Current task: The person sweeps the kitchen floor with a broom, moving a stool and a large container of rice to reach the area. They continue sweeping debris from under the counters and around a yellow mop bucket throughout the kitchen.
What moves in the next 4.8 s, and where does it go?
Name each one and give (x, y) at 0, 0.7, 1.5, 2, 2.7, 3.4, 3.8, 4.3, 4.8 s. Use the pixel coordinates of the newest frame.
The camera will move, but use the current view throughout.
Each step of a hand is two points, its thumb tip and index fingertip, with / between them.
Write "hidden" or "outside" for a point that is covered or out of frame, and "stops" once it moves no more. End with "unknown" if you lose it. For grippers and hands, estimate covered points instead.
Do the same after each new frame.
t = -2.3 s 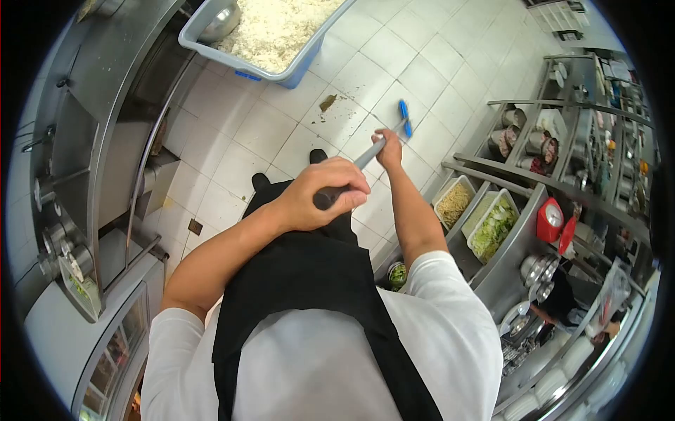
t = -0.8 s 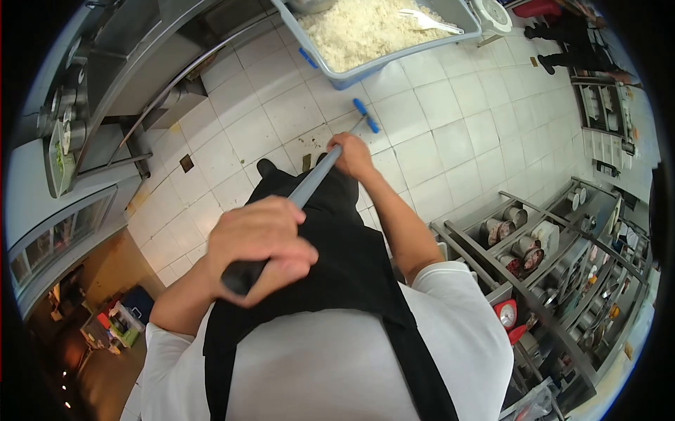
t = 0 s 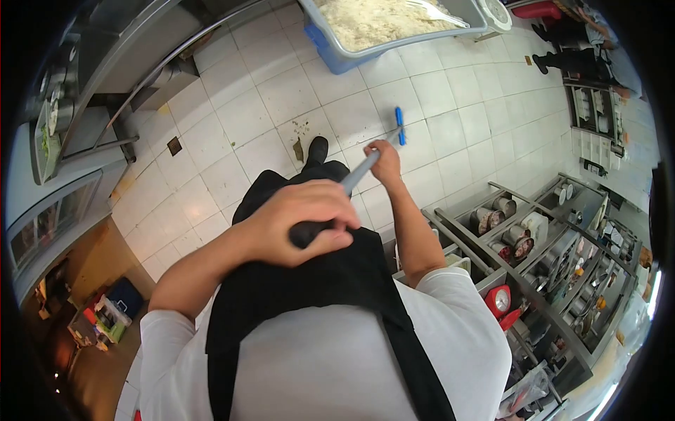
broom with grey handle and blue head: (364, 166) (203, 233) (214, 255) (200, 235) (179, 187) (148, 201) (144, 211) (119, 226) (114, 233)
left hand: (341, 239)/(352, 227) (176, 333)/(170, 326) (174, 337)/(169, 332) (158, 353)/(157, 332) (101, 278)/(116, 270) (77, 266)/(92, 258) (71, 281)/(86, 274) (69, 304)/(73, 294) (69, 289)/(73, 287)
right hand: (366, 148)/(369, 148) (229, 197)/(227, 193) (240, 224)/(244, 221) (233, 195)/(238, 192) (213, 175)/(211, 173) (187, 184)/(187, 182) (188, 190)/(188, 189) (162, 199)/(167, 194) (151, 208)/(151, 206)

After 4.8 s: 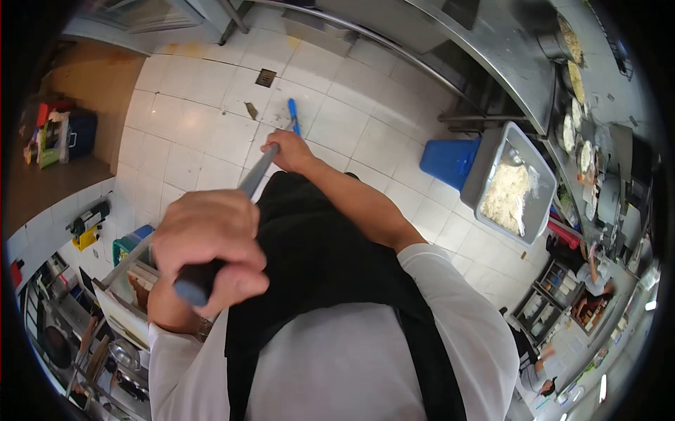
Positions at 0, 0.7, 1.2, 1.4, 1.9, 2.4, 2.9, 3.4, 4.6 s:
broom with grey handle and blue head: (263, 166) (413, 138) (454, 87) (452, 93) (420, 68) (360, 78) (410, 86) (321, 79) (342, 103)
left hand: (275, 284)/(253, 264) (486, 117)/(479, 118) (509, 67)/(501, 64) (496, 78)/(494, 76) (477, 53)/(470, 54) (446, 41)/(429, 53) (439, 71)/(429, 68) (479, 16)/(408, 44) (292, 86)/(299, 85)
right hand: (269, 152)/(269, 150) (395, 144)/(397, 148) (431, 99)/(434, 100) (425, 102)/(429, 106) (399, 78)/(403, 78) (341, 94)/(340, 92) (400, 90)/(405, 91) (300, 105)/(304, 103) (355, 112)/(361, 112)

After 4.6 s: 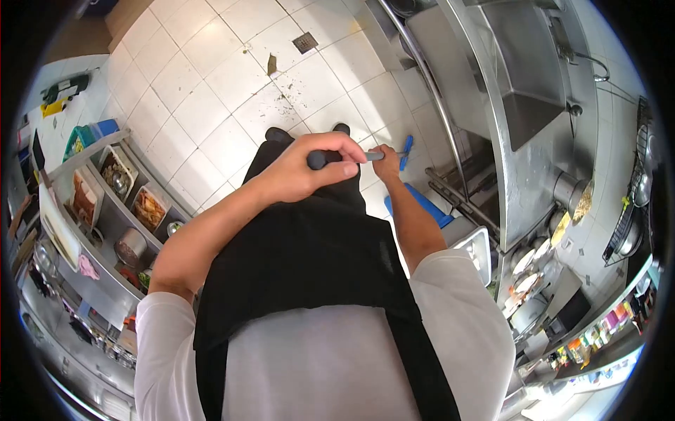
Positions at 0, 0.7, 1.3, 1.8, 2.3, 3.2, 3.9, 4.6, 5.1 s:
broom with grey handle and blue head: (371, 157) (202, 120) (239, 23) outside outside outside outside (216, 51) (141, 10)
left hand: (357, 169)/(361, 163) (47, 272)/(75, 219) unknown
right hand: (369, 150)/(374, 152) (225, 103)/(238, 108) (275, 44)/(288, 46) (262, 9)/(274, 11) (283, 3)/(285, 2) (219, 23)/(224, 21) (219, 27)/(229, 25) (249, 59)/(261, 55) (208, 89)/(211, 83)

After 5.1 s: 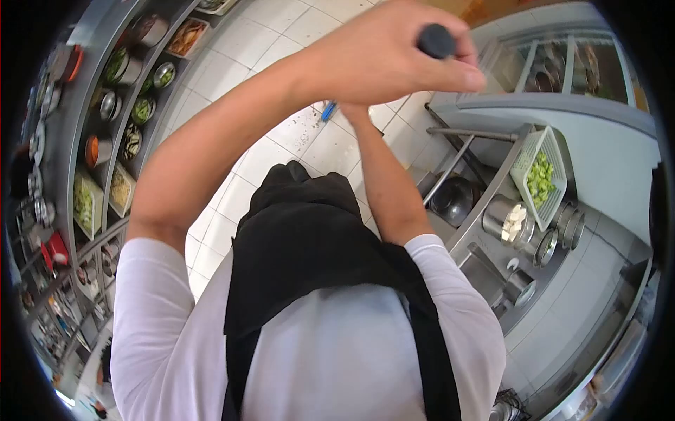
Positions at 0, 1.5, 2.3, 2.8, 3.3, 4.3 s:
broom with grey handle and blue head: (435, 42) (347, 68) (360, 20) outside outside outside
left hand: (470, 90)/(460, 75) (332, 101)/(332, 99) (341, 55)/(342, 53) (346, 26)/(348, 23) outside outside
right hand: (335, 85)/(340, 86) (376, 13)/(380, 15) outside outside outside unknown

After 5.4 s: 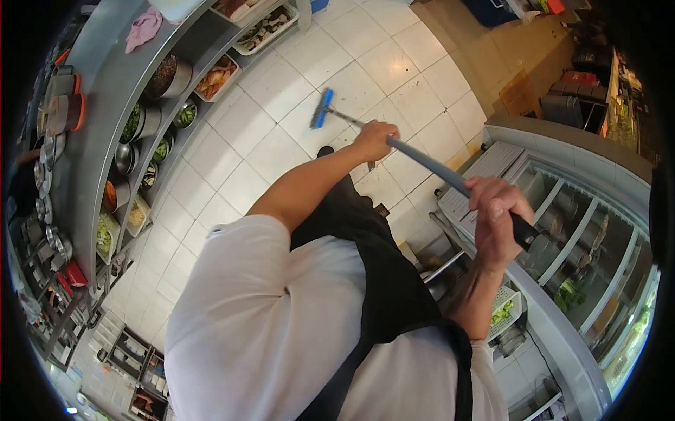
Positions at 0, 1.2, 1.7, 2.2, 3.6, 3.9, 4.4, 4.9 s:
broom with grey handle and blue head: (417, 156) (410, 240) (449, 182) (402, 270) (413, 204) (472, 140) (477, 136) (521, 181)
left hand: (389, 141)/(393, 139) (386, 201)/(387, 201) (443, 209)/(438, 204) (441, 305)/(439, 298) (491, 234)/(481, 233) (569, 194)/(554, 185) (580, 183)/(566, 172) (610, 214)/(599, 205)
right hand: (494, 205)/(491, 218) (452, 314)/(455, 318) (471, 306)/(493, 288) (384, 259)/(388, 258) (374, 196)/(376, 197) (424, 118)/(424, 118) (421, 118)/(422, 119) (463, 168)/(464, 167)

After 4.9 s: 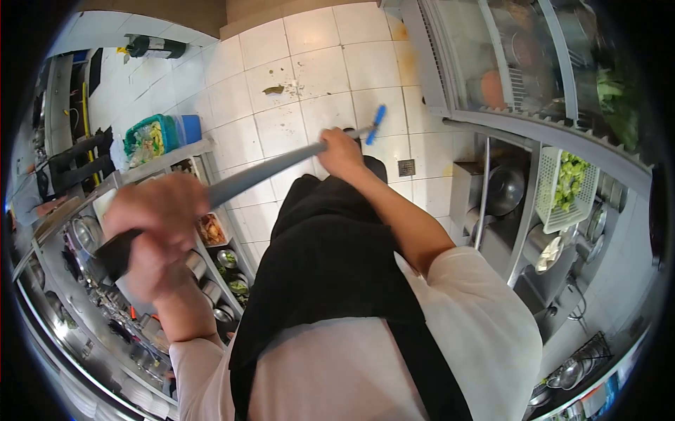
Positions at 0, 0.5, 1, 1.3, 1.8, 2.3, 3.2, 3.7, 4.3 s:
broom with grey handle and blue head: (292, 158) (309, 118) (259, 119) (197, 121) (263, 135) (167, 113) (256, 16) outside (200, 20)
left hand: (144, 257)/(167, 237) (238, 112)/(248, 113) (124, 158)/(141, 146) (101, 147)/(110, 144) (168, 140)/(177, 139) (66, 159)/(78, 147) outside unknown
right hand: (319, 151)/(323, 144) (328, 124)/(329, 117) (293, 121)/(296, 115) (237, 120)/(238, 118) (312, 138)/(314, 135) (214, 111)/(217, 108) (310, 46)/(311, 42) (254, 23)/(256, 24) (243, 38)/(244, 37)

